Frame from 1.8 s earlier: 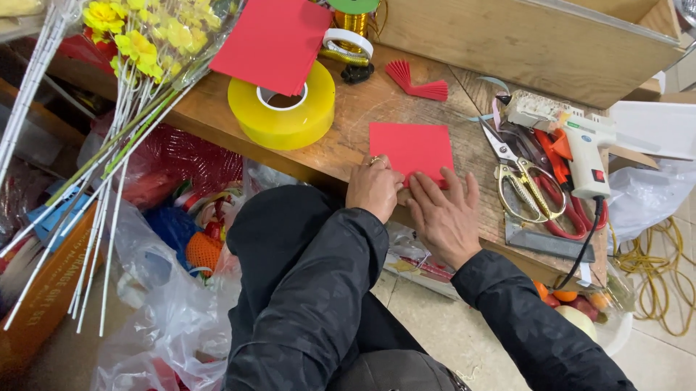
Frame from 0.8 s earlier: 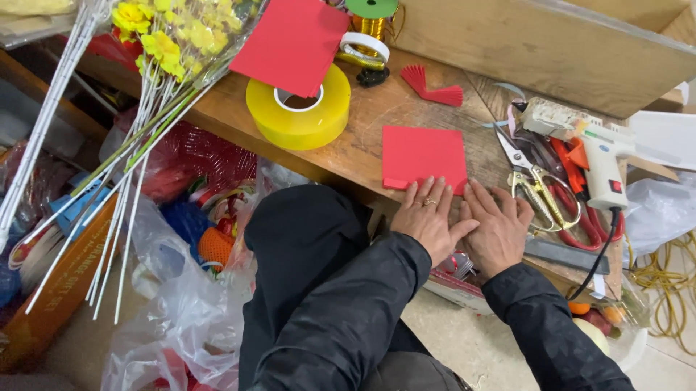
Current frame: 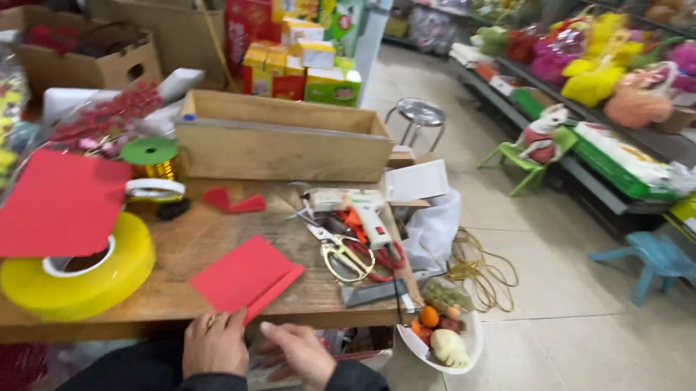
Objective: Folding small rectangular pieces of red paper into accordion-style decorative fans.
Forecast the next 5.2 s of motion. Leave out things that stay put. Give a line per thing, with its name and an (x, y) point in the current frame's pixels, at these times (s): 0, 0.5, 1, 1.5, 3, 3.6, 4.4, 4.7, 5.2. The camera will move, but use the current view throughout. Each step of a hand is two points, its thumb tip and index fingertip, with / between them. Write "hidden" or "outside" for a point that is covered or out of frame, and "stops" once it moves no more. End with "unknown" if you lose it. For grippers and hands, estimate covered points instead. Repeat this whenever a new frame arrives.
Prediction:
red paper sheet with accordion pleats: (247, 278) (253, 249) (256, 271) (253, 271) (254, 266) (253, 268) (250, 272) (251, 270) (251, 301)
left hand: (238, 342)/(241, 316) (228, 320)/(207, 294) (266, 308)/(261, 293) (257, 301)/(254, 306) (259, 293)/(257, 290) (259, 293)/(258, 290) (274, 311)/(243, 293) (247, 321)/(222, 296) (261, 347)/(256, 336)
right hand: (263, 324)/(261, 343) (291, 279)/(286, 262) (289, 293)/(282, 285) (285, 291)/(280, 288) (276, 289)/(270, 280) (263, 309)/(261, 286) (293, 302)/(289, 281) (295, 304)/(290, 281) (266, 323)/(266, 322)

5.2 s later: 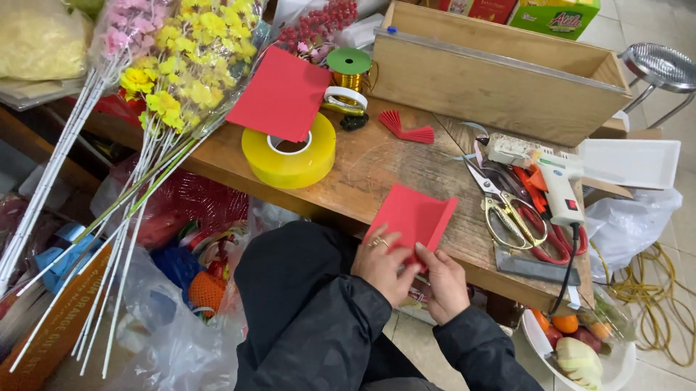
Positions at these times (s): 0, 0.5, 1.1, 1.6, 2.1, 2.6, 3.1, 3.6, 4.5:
red paper sheet with accordion pleats: (412, 222) (412, 200) (416, 201) (418, 198) (417, 198) (418, 198) (417, 200) (418, 200) (424, 227)
left hand: (412, 264)/(408, 253) (411, 220)/(414, 203) (409, 218)/(413, 214) (409, 218)/(409, 210) (409, 219)/(409, 213) (408, 220)/(408, 217) (408, 221)/(406, 220) (460, 254)/(435, 220) (416, 270)/(413, 253)
right hand: (420, 246)/(419, 246) (440, 218)/(433, 205) (437, 223)/(434, 215) (435, 216)/(435, 209) (434, 218)/(436, 210) (422, 230)/(419, 216) (431, 235)/(431, 217) (448, 241)/(448, 220) (425, 246)/(421, 249)

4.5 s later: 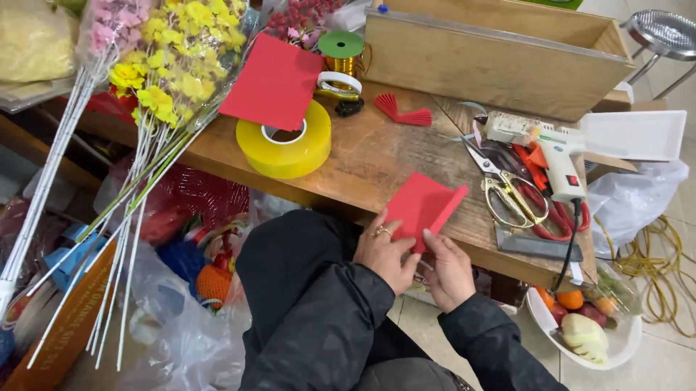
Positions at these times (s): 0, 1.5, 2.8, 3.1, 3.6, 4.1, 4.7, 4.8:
red paper sheet with accordion pleats: (423, 211) (406, 183) (403, 182) (404, 184) (403, 185) (407, 198) (406, 177) (405, 184)
left hand: (417, 254)/(413, 237) (400, 199)/(404, 191) (402, 201)/(400, 200) (405, 201)/(397, 203) (404, 222)/(377, 196) (394, 229)/(388, 224) (402, 207)/(406, 179) (405, 207)/(409, 190)
right hand: (425, 230)/(421, 233) (422, 195)/(420, 187) (405, 214)/(407, 194) (442, 211)/(442, 192) (443, 216)/(444, 195) (414, 227)/(410, 237) (436, 195)/(432, 189) (433, 200)/(428, 194)

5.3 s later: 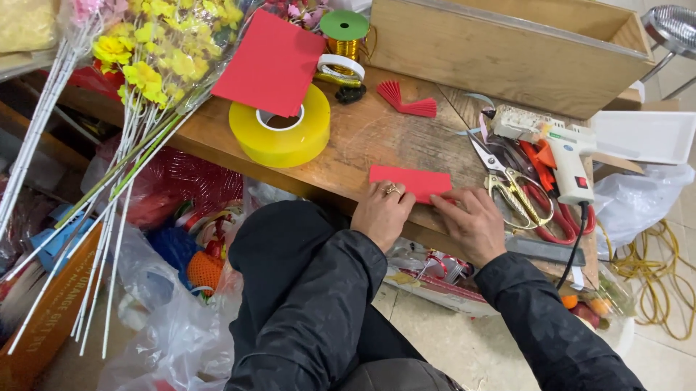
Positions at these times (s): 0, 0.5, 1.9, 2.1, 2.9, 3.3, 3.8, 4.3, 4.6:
red paper sheet with accordion pleats: (410, 184) (411, 186) (417, 185) (416, 186) (419, 190) (413, 186) (413, 191) (428, 206) (436, 205)
left hand: (409, 203)/(405, 204) (403, 198)/(406, 200) (407, 198)/(407, 194) (405, 200)/(407, 195) (405, 201)/(402, 203) (445, 229)/(432, 197) (401, 219)/(378, 186) (409, 240)/(402, 237) (401, 221)/(396, 201)
right hand: (440, 208)/(432, 200) (436, 203)/(433, 197) (433, 199)/(435, 191) (433, 200)/(433, 193) (434, 217)/(433, 195) (448, 227)/(449, 198) (447, 225)/(448, 200) (424, 229)/(417, 240) (431, 232)/(428, 234)

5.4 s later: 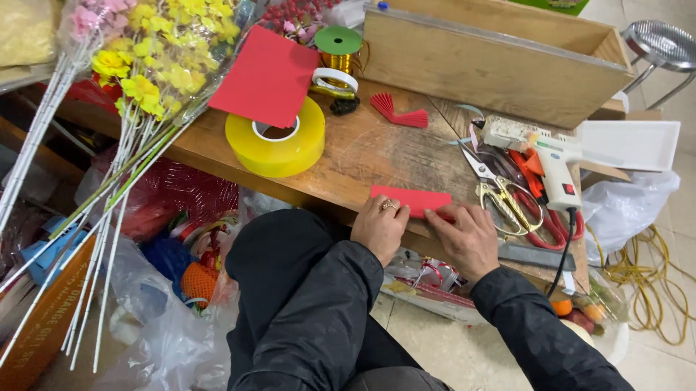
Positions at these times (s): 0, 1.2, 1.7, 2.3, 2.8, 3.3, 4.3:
left hand: (407, 221)/(406, 211) (405, 207)/(407, 200) (408, 210)/(408, 206) (404, 209)/(398, 214) (402, 221)/(402, 211) (414, 239)/(394, 203) (376, 227)/(373, 214)
right hand: (436, 224)/(427, 215) (429, 207)/(427, 199) (429, 209)/(428, 200) (404, 228)/(412, 207) (442, 231)/(443, 209) (450, 239)/(445, 213) (428, 237)/(435, 222)

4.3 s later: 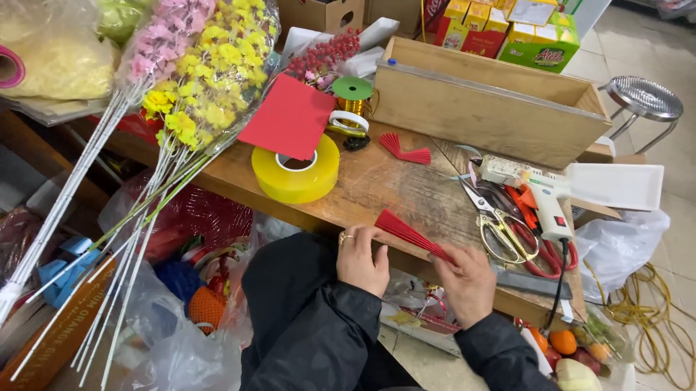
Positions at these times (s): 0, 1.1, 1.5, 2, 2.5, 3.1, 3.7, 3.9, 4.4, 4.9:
red paper sheet with accordion pleats: (414, 236) (436, 246) (428, 253) (423, 259) (421, 272) (412, 242) (416, 226) (411, 230) stops
left hand: (384, 249)/(381, 236) (413, 247)/(408, 224) (415, 252)/(413, 238) (422, 266)/(422, 249) (434, 274)/(436, 265) (401, 245)/(402, 238) (406, 230)/(401, 232) (403, 236)/(395, 237) (399, 232)/(401, 225) (397, 228)/(400, 226)
right hand: (432, 260)/(439, 246) (461, 258)/(465, 247) (455, 263)/(456, 256) (444, 264)/(444, 254) (430, 267)/(428, 259) (442, 254)/(441, 246) (428, 232)/(423, 230) (423, 239)/(422, 236) (418, 232)/(416, 227) (417, 229)/(417, 223)

